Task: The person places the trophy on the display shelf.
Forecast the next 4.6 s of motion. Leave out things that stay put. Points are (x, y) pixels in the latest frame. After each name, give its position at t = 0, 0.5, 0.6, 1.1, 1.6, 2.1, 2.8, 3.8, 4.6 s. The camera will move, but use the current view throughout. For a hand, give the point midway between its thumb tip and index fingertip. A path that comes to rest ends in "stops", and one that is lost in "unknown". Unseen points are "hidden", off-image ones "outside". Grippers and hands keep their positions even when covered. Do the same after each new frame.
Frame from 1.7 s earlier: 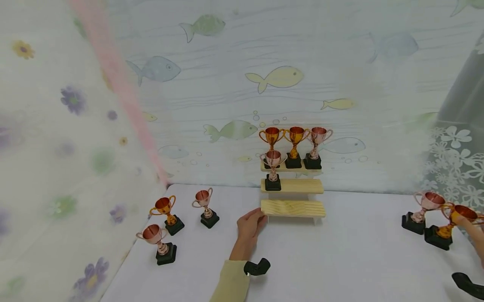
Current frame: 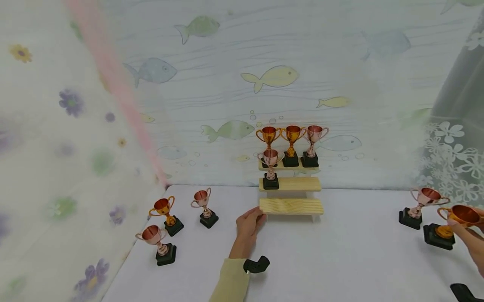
gold trophy with black base: (451, 226) (418, 219) (408, 218) (359, 213) (325, 196) (310, 185) (298, 175) (293, 169) (292, 169)
right hand: (462, 211) (421, 206) (411, 205) (360, 204) (325, 188) (310, 173) (296, 163) (289, 157) (290, 161)

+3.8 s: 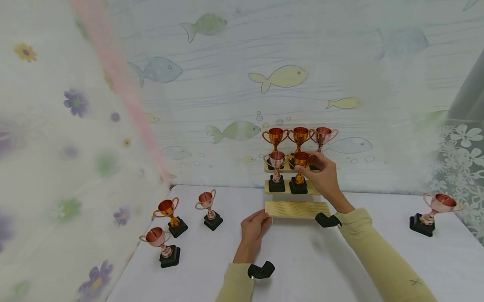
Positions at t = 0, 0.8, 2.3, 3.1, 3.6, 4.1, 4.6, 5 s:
rose-gold trophy with black base: (433, 213) (433, 213) (433, 213) (433, 214) (426, 213) (403, 207) (372, 191) (348, 187)
right hand: (297, 160) (297, 163) (468, 205) (436, 207) (428, 203) (404, 194) (372, 182) (348, 176)

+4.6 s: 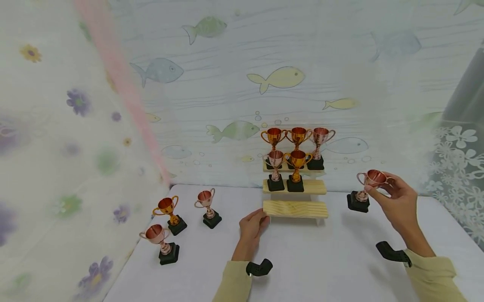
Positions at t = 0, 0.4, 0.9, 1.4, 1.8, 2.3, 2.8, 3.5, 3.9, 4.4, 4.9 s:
rose-gold trophy with black base: (367, 190) (344, 186) (323, 181) (318, 178) (319, 175) (319, 171) stops
rose-gold trophy with black base: (162, 243) (162, 243) (162, 243) (162, 243) (162, 243) (162, 243) (162, 243) (162, 243) (163, 245) (145, 249) (141, 247)
left hand: (262, 211) (262, 211) (262, 210) (262, 210) (263, 210) (263, 211) (263, 212) (235, 227) (170, 229) (145, 235) (124, 239)
right hand: (368, 181) (345, 176) (324, 173) (317, 168) (318, 164) (318, 160) (323, 168) (326, 214) stops

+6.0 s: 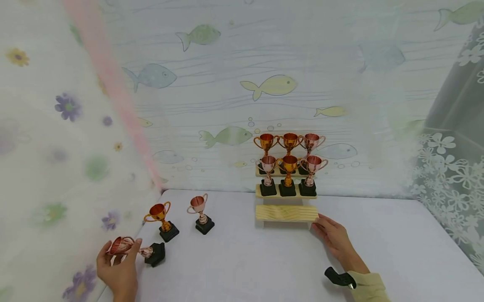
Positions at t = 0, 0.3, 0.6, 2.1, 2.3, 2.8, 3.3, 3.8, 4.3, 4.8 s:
rose-gold trophy with black base: (138, 250) (142, 249) (148, 250) (231, 226) (247, 220) (287, 203) (307, 200) stops
left hand: (124, 238) (132, 237) (139, 237) (230, 213) (248, 207) (289, 190) (312, 187) (313, 186) (313, 186) (303, 194)

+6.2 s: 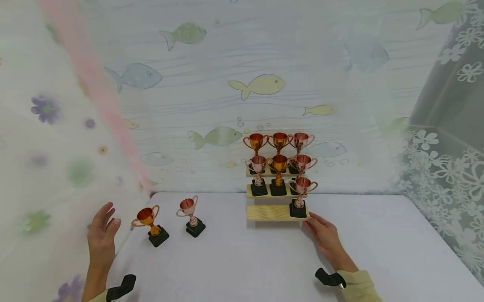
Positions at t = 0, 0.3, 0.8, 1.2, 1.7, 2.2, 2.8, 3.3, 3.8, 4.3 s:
gold trophy with black base: (152, 226) (152, 226) (152, 226) (152, 226) (152, 226) (152, 226) (148, 230) (195, 231) (247, 216) (265, 202)
left hand: (114, 211) (126, 213) (138, 215) (145, 217) (148, 219) (146, 216) (139, 219) (188, 221) (245, 206) (265, 192)

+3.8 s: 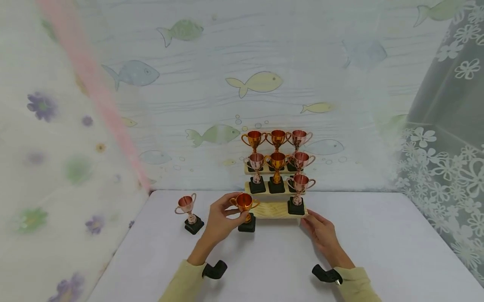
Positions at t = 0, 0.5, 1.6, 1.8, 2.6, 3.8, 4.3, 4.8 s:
gold trophy with black base: (245, 213) (263, 200) (273, 196) stops
left hand: (243, 204) (263, 189) (273, 185) (275, 185) (275, 185) (171, 205) (183, 207) (186, 209)

